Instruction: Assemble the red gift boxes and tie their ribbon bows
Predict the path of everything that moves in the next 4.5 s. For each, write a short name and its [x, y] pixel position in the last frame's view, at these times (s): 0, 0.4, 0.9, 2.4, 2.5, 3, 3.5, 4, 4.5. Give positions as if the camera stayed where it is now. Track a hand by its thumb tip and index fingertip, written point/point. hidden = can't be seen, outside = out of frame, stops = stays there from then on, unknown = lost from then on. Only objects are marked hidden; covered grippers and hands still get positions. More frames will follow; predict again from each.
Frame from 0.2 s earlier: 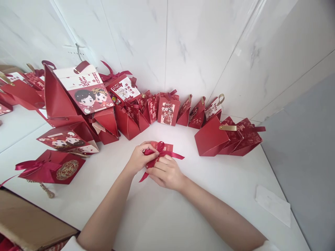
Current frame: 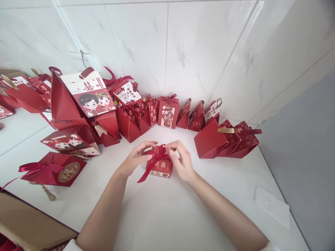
red gift box with printed characters and ribbon bow: [160, 162] [160, 164] [162, 165] [162, 171] [163, 170] [164, 170] [161, 165] stops
left hand: [153, 155]/[156, 150] [159, 154]/[157, 155] [163, 157]/[162, 158] [157, 157]/[156, 155] [150, 151]/[146, 155] [157, 158]/[148, 165] [155, 151]/[149, 160] stops
right hand: [171, 150]/[164, 149] [168, 136]/[164, 148] [167, 147]/[162, 149] [169, 146]/[166, 151] [172, 143]/[170, 152] [168, 153]/[171, 159] [169, 155]/[170, 160] [171, 157]/[178, 162] [172, 152]/[177, 157]

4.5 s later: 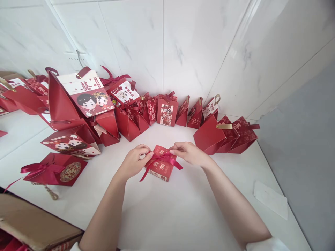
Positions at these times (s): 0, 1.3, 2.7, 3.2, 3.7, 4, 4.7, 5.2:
red gift box with printed characters and ribbon bow: [162, 163] [160, 161] [159, 157] [163, 165] [161, 165] [161, 163] [162, 158] [163, 159]
left hand: [153, 152]/[150, 159] [163, 156]/[160, 147] [159, 154]/[156, 147] [142, 144]/[150, 144] [155, 150]/[150, 157] [153, 147]/[150, 154] [149, 147]/[146, 152] [158, 151]/[158, 154]
right hand: [171, 150]/[176, 154] [174, 164]/[183, 165] [152, 177]/[157, 186] [174, 160]/[173, 167] [169, 144]/[168, 154] [169, 153]/[173, 161] [171, 149]/[171, 156] [177, 151]/[179, 162]

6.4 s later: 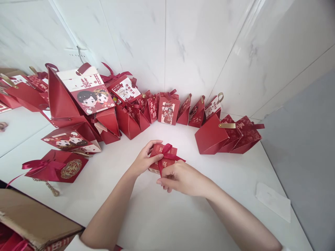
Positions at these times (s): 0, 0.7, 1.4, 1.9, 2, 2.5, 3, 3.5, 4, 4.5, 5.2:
red gift box with printed characters and ribbon bow: [163, 159] [163, 159] [163, 160] [163, 160] [163, 160] [164, 162] [164, 162] [164, 162] [166, 163] [167, 160] [167, 167]
left hand: [163, 154]/[163, 144] [164, 156]/[163, 144] [165, 155]/[163, 144] [153, 152]/[155, 147] [152, 157]/[151, 153] [155, 158]/[155, 158] [158, 151]/[151, 158] [157, 153]/[152, 159] [164, 152]/[162, 146] [168, 157]/[164, 145] [160, 153]/[159, 142]
right hand: [159, 182]/[166, 190] [164, 183]/[178, 184] [177, 155]/[182, 158] [184, 141]/[182, 146] [183, 138]/[179, 143] [173, 155]/[172, 156] [174, 151]/[175, 158] [175, 152]/[171, 158] [172, 146]/[171, 146] [157, 172]/[154, 175] [178, 180]/[170, 156]

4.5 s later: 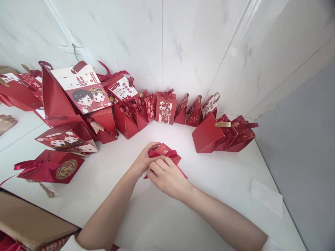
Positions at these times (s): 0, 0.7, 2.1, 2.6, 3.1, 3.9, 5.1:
red gift box with printed characters and ribbon bow: [164, 159] [164, 165] [147, 134] [150, 137] [160, 141] [164, 138] [165, 140]
left hand: [165, 156]/[162, 144] [157, 152]/[156, 141] [138, 139]/[156, 138] [138, 139]/[159, 140] [149, 141]/[158, 137] [154, 144]/[151, 133] [153, 142]/[167, 144]
right hand: [154, 171]/[151, 174] [175, 178]/[167, 155] [172, 144]/[167, 140] [172, 144]/[164, 145] [176, 146]/[171, 132] unknown

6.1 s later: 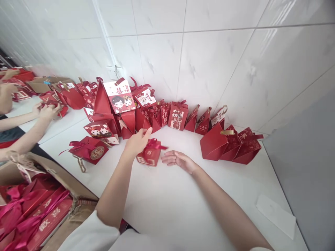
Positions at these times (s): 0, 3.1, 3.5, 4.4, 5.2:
red gift box with gold emblem, tassel and ribbon bow: [94, 144] [94, 144] [89, 147] [174, 149] [172, 152]
left hand: [152, 130]/[148, 133] [118, 130]/[104, 124] [102, 130]/[98, 132] [167, 155]/[165, 137] [167, 152]/[166, 153]
right hand: [175, 152]/[167, 155] [174, 151]/[170, 152] [174, 151]/[170, 152] [183, 143]/[181, 140] [178, 159]/[171, 151]

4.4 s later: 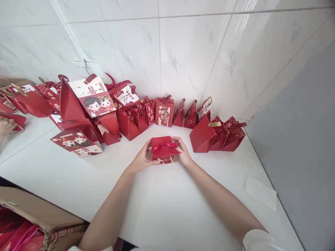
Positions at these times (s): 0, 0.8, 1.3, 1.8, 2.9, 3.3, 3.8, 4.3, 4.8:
red gift box with gold emblem, tassel and ribbon bow: [164, 150] [163, 153] [159, 157] [158, 160] [158, 161] [158, 160] [160, 162] stops
left hand: [158, 158]/[153, 138] [157, 155]/[156, 156] [152, 149]/[150, 157] [159, 156]/[147, 158] [161, 157]/[158, 150] [161, 157]/[158, 151] [160, 160]/[156, 156] [154, 154]/[148, 162] [164, 159]/[160, 159]
right hand: [172, 142]/[171, 139] [170, 160]/[161, 153] [159, 171]/[155, 167] [171, 168]/[169, 174] [165, 173]/[170, 178] [170, 175]/[172, 183] [167, 149]/[169, 152] [167, 150]/[166, 157] [166, 152]/[168, 157]

